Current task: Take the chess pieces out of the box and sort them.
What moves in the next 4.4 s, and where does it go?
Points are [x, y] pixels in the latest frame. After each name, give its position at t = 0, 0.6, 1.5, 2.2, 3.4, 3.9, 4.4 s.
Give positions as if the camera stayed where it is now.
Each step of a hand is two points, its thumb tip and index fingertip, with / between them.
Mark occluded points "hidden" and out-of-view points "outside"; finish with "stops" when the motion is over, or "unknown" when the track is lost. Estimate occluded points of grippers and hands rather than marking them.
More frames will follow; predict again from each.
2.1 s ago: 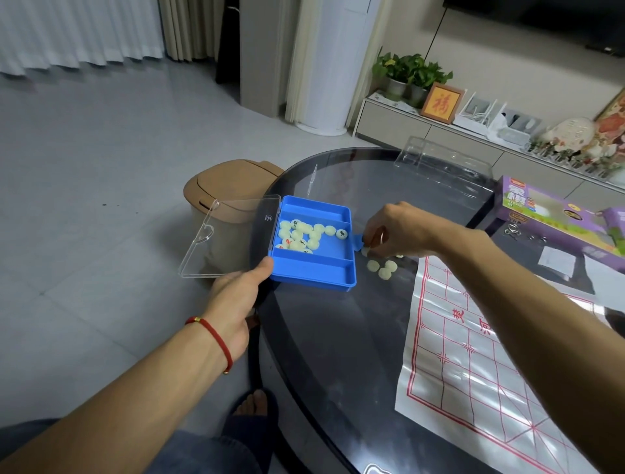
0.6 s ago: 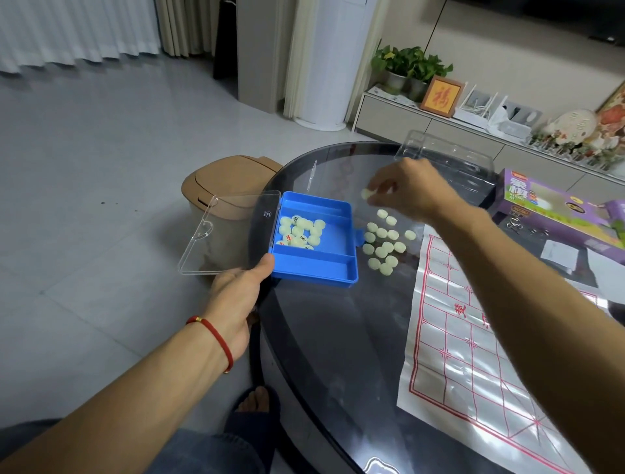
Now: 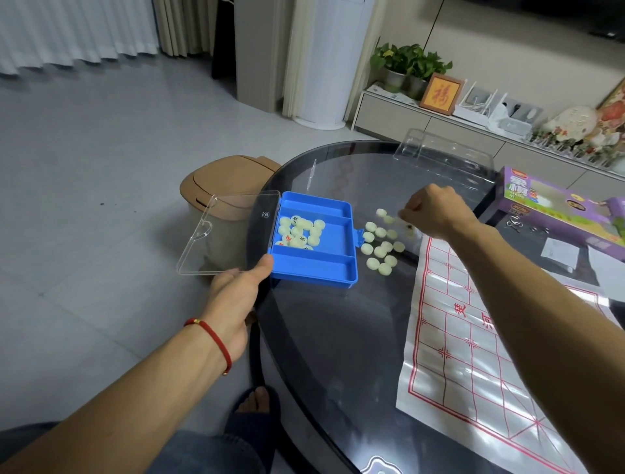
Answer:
right hand: [402, 212]/[407, 220] [332, 238]/[322, 227] [395, 219]/[393, 210] [396, 227]/[388, 220] [305, 224]/[302, 218] [313, 227]/[305, 219] [359, 216]/[348, 210]

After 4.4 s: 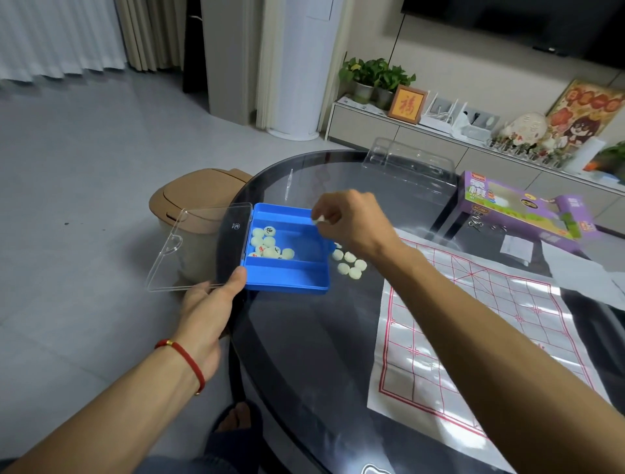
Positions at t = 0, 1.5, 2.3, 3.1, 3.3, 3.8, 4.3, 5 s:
right hand: [327, 224]/[317, 218] [282, 249]/[276, 245] [303, 250]/[283, 236] [342, 212]/[334, 203] [336, 221]/[329, 212] [288, 256]/[266, 249] [292, 252]/[285, 245] [378, 220]/[372, 212]

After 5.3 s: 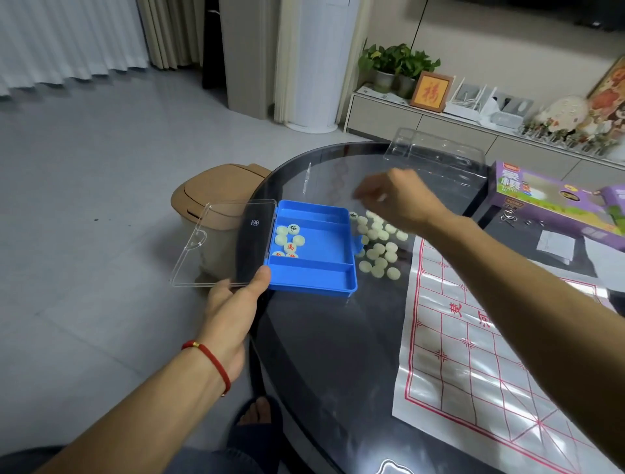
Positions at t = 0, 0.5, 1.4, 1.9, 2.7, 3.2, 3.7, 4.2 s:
left hand: [268, 264]/[260, 274] [269, 265]/[265, 273] [269, 264]/[265, 272] [269, 263]/[258, 273] [270, 264]/[257, 270] [268, 264]/[252, 270] stops
right hand: [368, 196]/[355, 194] [306, 251]/[295, 247] [310, 230]/[315, 224] [343, 199]/[344, 194] [303, 237]/[294, 235] [287, 242]/[291, 253] [280, 251]/[284, 252] [293, 250]/[298, 246]

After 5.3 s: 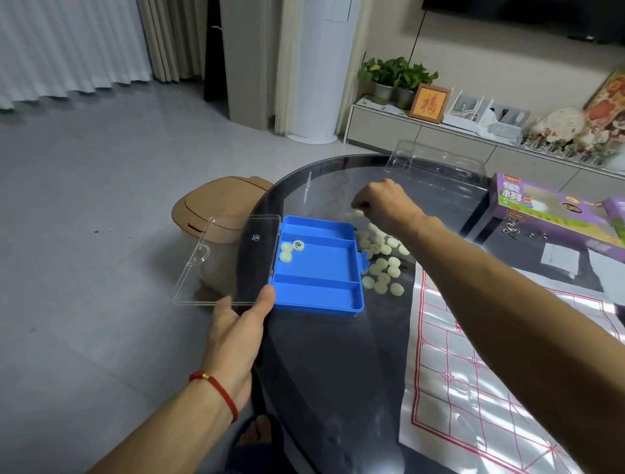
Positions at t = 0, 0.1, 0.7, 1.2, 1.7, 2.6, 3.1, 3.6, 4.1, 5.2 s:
blue plastic box with clear hinged lid: [314, 264] [315, 265] [311, 276] [310, 277] [306, 265] [304, 269] [301, 268] [297, 269] [284, 278] [320, 232]
left hand: [269, 283]/[262, 287] [270, 284]/[262, 287] [271, 282]/[260, 284] [270, 283]/[262, 284] [254, 278]/[223, 276] [257, 280]/[232, 281] [251, 281]/[230, 286] [246, 284]/[222, 262] [224, 292]/[227, 252] [279, 264]/[283, 237]
right hand: [370, 203]/[358, 204] [369, 196]/[355, 196] [286, 263]/[289, 252] [286, 261]/[282, 254] [374, 258]/[373, 249] [302, 252]/[309, 253] [371, 214]/[369, 211] [350, 222]/[347, 228] [336, 272]/[327, 264] [363, 219]/[341, 233]

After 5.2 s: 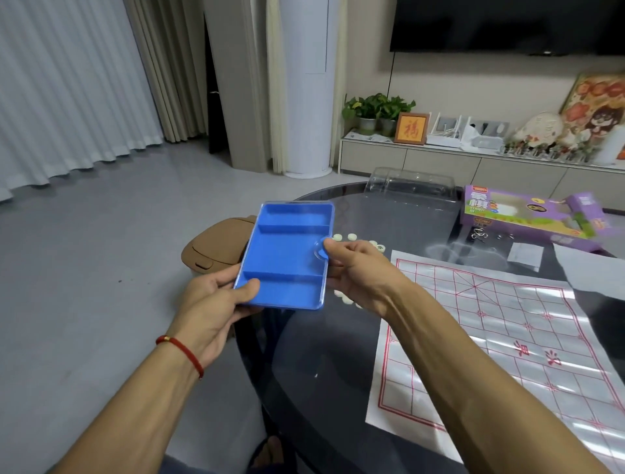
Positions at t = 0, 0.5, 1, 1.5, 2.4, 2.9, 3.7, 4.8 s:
blue plastic box with clear hinged lid: [287, 254] [336, 243] [328, 194] [330, 200] stops
round chess piece with red character: hidden hidden hidden hidden [355, 300] [349, 332] [357, 385] [352, 384]
round chess piece with black character: hidden hidden hidden hidden [372, 305] [363, 330] [323, 316] hidden
round chess piece with black character: hidden hidden hidden hidden hidden [338, 302] [338, 302] [357, 312]
left hand: [259, 284]/[261, 262] [309, 265]/[305, 249] [312, 199]/[304, 194] [307, 201]/[300, 203] [351, 311]/[351, 310] [335, 312]/[337, 319] [353, 380]/[355, 369] [352, 302]/[361, 299]
right hand: [323, 240]/[308, 254] [366, 233]/[367, 256] [455, 265]/[444, 253] [442, 310]/[419, 294] [367, 326]/[362, 319] [366, 321]/[362, 324] [342, 322]/[323, 308] [387, 309]/[379, 302]

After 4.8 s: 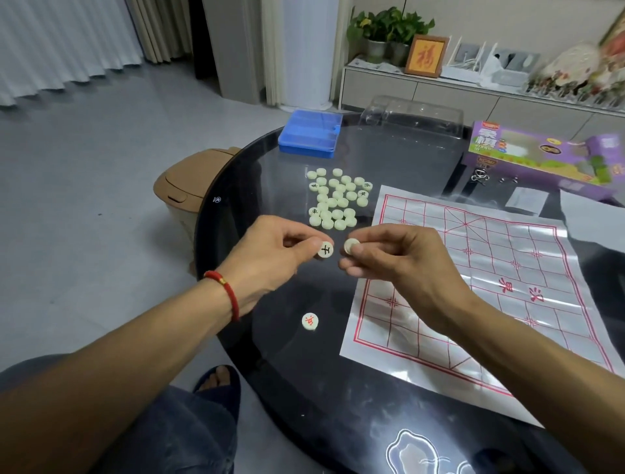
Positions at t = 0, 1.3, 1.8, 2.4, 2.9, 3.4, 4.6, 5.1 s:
round chess piece with black character: [325, 250] [263, 259] [267, 250] [272, 240] [272, 240] [272, 240] hidden hidden
round chess piece with red character: [352, 246] [310, 320] stops
round chess piece with red character: hidden hidden hidden hidden [316, 257] [287, 303] [295, 315] [295, 315]
round chess piece with red character: hidden hidden hidden [356, 257] [347, 263] [323, 315] [318, 322] [318, 322]
round chess piece with black character: hidden hidden hidden hidden hidden hidden [327, 237] [293, 277]
round chess piece with red character: hidden hidden hidden hidden hidden hidden [350, 249] [348, 265]
left hand: [321, 239]/[331, 237] [259, 238]/[268, 236] [291, 230]/[291, 218] [340, 249]/[338, 243] [314, 243]/[323, 250] [288, 287]/[292, 295] [323, 219]/[330, 223] [297, 260]/[304, 264]
right hand: [358, 248]/[351, 240] [313, 319]/[302, 299] [309, 290]/[305, 278] [342, 264]/[343, 261] [351, 256]/[344, 255] [319, 307]/[309, 306] [352, 245]/[350, 246] [347, 257]/[343, 261]

